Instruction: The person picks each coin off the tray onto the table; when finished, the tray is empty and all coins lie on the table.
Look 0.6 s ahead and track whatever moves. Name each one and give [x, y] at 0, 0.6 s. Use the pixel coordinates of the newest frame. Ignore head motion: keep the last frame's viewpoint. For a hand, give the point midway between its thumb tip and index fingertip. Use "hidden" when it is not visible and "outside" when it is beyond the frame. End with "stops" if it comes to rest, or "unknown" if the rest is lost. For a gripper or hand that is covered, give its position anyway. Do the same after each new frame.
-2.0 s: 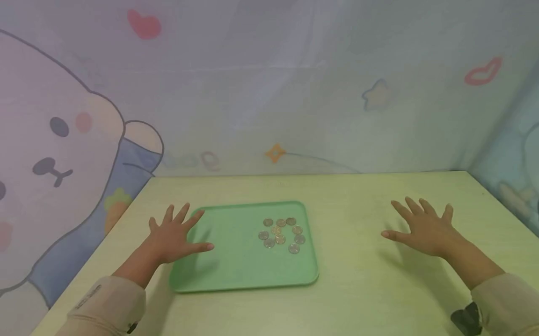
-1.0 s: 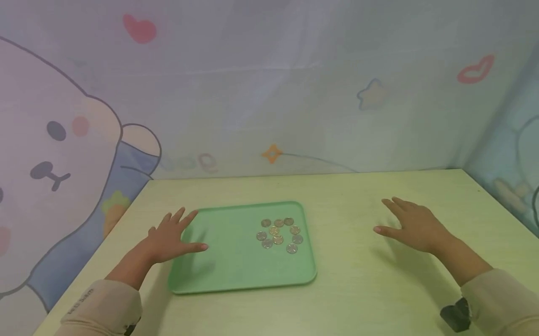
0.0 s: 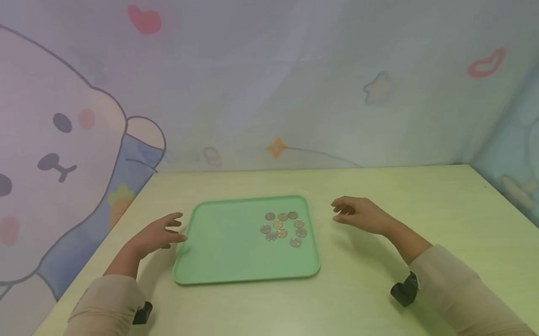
right hand: [327, 209] [305, 205]

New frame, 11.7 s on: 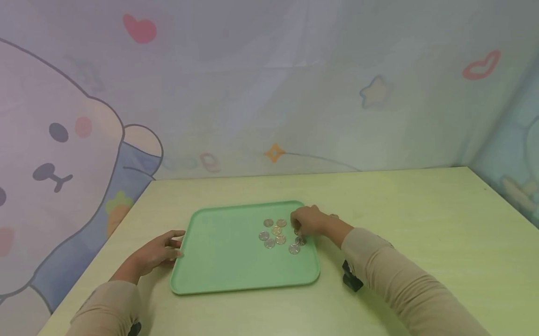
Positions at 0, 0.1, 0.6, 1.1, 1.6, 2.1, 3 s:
gold coin: [297, 231] [297, 231] [297, 231] [298, 231] [298, 222] [309, 214] [339, 206]
right hand: [293, 229] [293, 228] [294, 228] [294, 227] [295, 217] [306, 209] [333, 200]

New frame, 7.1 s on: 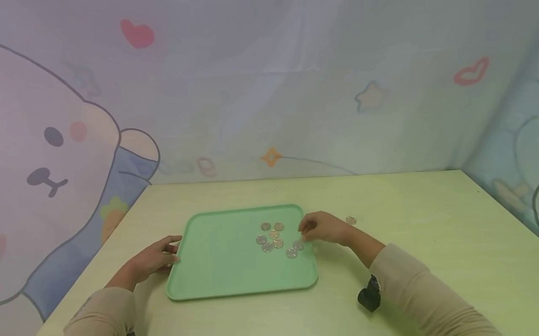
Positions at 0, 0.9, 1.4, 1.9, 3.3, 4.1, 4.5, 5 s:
silver coin: [298, 245] [298, 246] [297, 245] [297, 246] [330, 216] [360, 207] [367, 211] [368, 218]
right hand: [298, 231] [295, 241] [293, 241] [294, 242] [325, 212] [351, 203] [358, 205] [359, 214]

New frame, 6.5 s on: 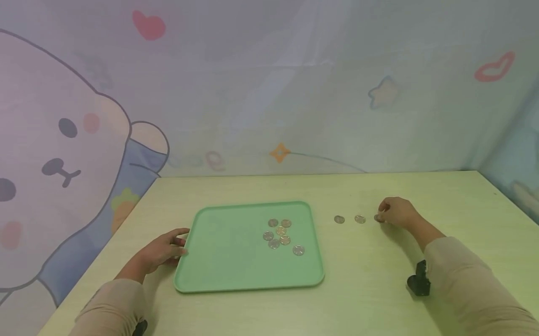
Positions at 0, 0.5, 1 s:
right hand: [370, 212] [362, 206] [344, 210]

